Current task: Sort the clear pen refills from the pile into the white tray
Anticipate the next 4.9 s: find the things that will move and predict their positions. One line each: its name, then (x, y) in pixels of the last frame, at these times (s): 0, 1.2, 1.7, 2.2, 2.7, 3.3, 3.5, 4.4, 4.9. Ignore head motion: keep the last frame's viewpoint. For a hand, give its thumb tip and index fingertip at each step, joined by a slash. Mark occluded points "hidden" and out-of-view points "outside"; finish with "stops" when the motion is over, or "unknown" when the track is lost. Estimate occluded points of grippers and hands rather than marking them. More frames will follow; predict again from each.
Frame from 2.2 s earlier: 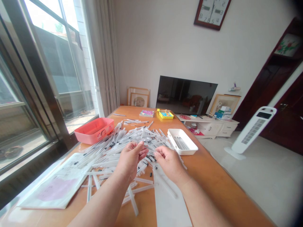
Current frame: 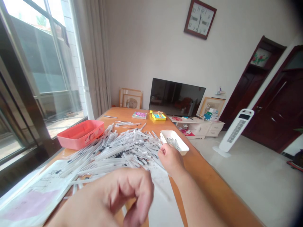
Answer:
clear pen barrel: hidden hidden (154, 154) (137, 146) (122, 147) (122, 147) (121, 147) (123, 147) (132, 147)
thin black ink refill: hidden hidden hidden hidden hidden hidden hidden (150, 153) (158, 147)
left hand: (139, 219)/(140, 199) (125, 152)/(124, 148) (142, 156)/(142, 155) (140, 154)/(139, 151) (127, 149)/(126, 147) (126, 150)/(125, 148) (125, 150)/(125, 147) (126, 149)/(125, 148) (135, 154)/(133, 154)
right hand: (162, 151)/(162, 153) (159, 160)/(161, 161) (154, 151)/(156, 147) (149, 159)/(148, 159) (155, 158)/(153, 157) (147, 146)/(146, 141) (146, 146)/(144, 146) (153, 151)/(153, 155) (167, 140)/(165, 144)

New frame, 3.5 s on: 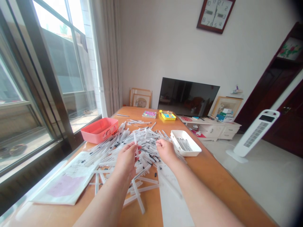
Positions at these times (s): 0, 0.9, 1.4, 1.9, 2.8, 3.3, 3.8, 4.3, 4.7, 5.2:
clear pen barrel: (136, 143) (137, 143) (146, 144) (157, 155) (159, 156) (157, 154) (152, 150) (151, 149) (151, 147) (153, 148)
thin black ink refill: hidden (162, 151) (171, 145) (175, 143) (170, 147) hidden hidden hidden hidden hidden
left hand: (140, 146)/(139, 144) (141, 145)/(139, 144) (149, 151)/(147, 150) (159, 159)/(158, 160) (157, 162)/(158, 161) (156, 160)/(157, 159) (152, 156)/(153, 155) stops
right hand: (158, 144)/(156, 144) (166, 149)/(165, 153) (180, 138)/(177, 143) (193, 135)/(188, 137) (180, 138)/(178, 137) (166, 145)/(162, 150) (167, 167)/(165, 167) (165, 169)/(159, 165) (163, 163)/(158, 161) (166, 166)/(163, 165)

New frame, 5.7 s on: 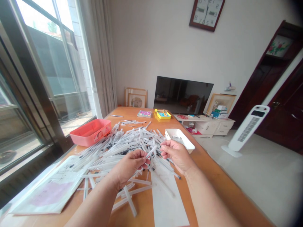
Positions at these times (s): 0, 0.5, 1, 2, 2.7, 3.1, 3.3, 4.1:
right hand: (163, 146)/(162, 146) (162, 148)/(161, 146) (161, 148)/(160, 147) (160, 149)/(160, 149) (163, 143)/(161, 151) (160, 144)/(164, 154) (162, 143)/(158, 147) (160, 143)/(156, 148)

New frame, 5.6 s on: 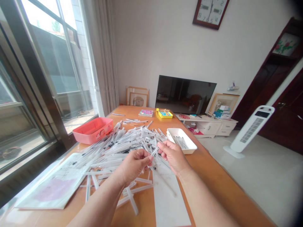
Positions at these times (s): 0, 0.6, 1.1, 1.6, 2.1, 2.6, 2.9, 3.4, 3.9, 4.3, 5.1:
clear pen barrel: (154, 153) (154, 152) (148, 147) (133, 150) (136, 153) (136, 152) (139, 152) (141, 153) (143, 151) (143, 150) (146, 149)
left hand: (155, 157)/(151, 163) (156, 156)/(154, 164) (151, 151)/(147, 157) (138, 143)/(135, 148) (138, 143)/(136, 148) (137, 143)/(134, 148) (137, 143)/(133, 146) (136, 144)/(133, 146) (138, 144)/(135, 147) stops
right hand: (159, 143)/(159, 149) (159, 142)/(159, 150) (159, 143)/(157, 148) (160, 159)/(159, 161) (156, 162)/(156, 165) (163, 164)/(163, 164) (155, 161)/(156, 157) (149, 161)/(147, 157) (149, 154)/(149, 152) (149, 151)/(149, 152) (149, 151)/(149, 152)

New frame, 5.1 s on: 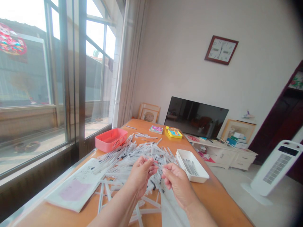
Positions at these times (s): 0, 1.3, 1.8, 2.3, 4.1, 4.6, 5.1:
clear pen barrel: (160, 166) (188, 161) hidden hidden hidden hidden hidden
right hand: (164, 169)/(163, 170) (192, 163)/(192, 164) (197, 173)/(195, 172) (196, 168)/(197, 167) (198, 168)/(196, 165) (199, 167)/(197, 164) (190, 165)/(188, 163)

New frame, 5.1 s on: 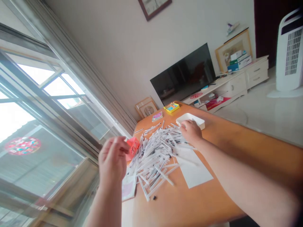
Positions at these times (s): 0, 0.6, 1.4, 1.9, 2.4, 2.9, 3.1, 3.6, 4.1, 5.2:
clear pen barrel: hidden hidden hidden (159, 149) (153, 151) (150, 155) (149, 153) (150, 151) (152, 152) (159, 150)
thin black ink refill: hidden hidden (174, 149) (174, 150) (174, 150) (175, 150) (174, 157) hidden hidden hidden
left hand: (129, 141)/(131, 140) (146, 148)/(145, 149) (154, 147)/(154, 147) (154, 147)/(157, 148) (152, 147)/(152, 148) (146, 148)/(146, 146) (148, 148)/(147, 145) (149, 148)/(148, 144) (150, 148)/(150, 144) (158, 147)/(159, 144)
right hand: (183, 126)/(181, 126) (170, 149)/(171, 149) (173, 144)/(176, 145) (164, 148)/(167, 151) (166, 146)/(168, 151) (180, 145)/(179, 146) (174, 151)/(173, 152) (172, 155)/(173, 156) (173, 155)/(173, 156) (166, 146)/(164, 144)

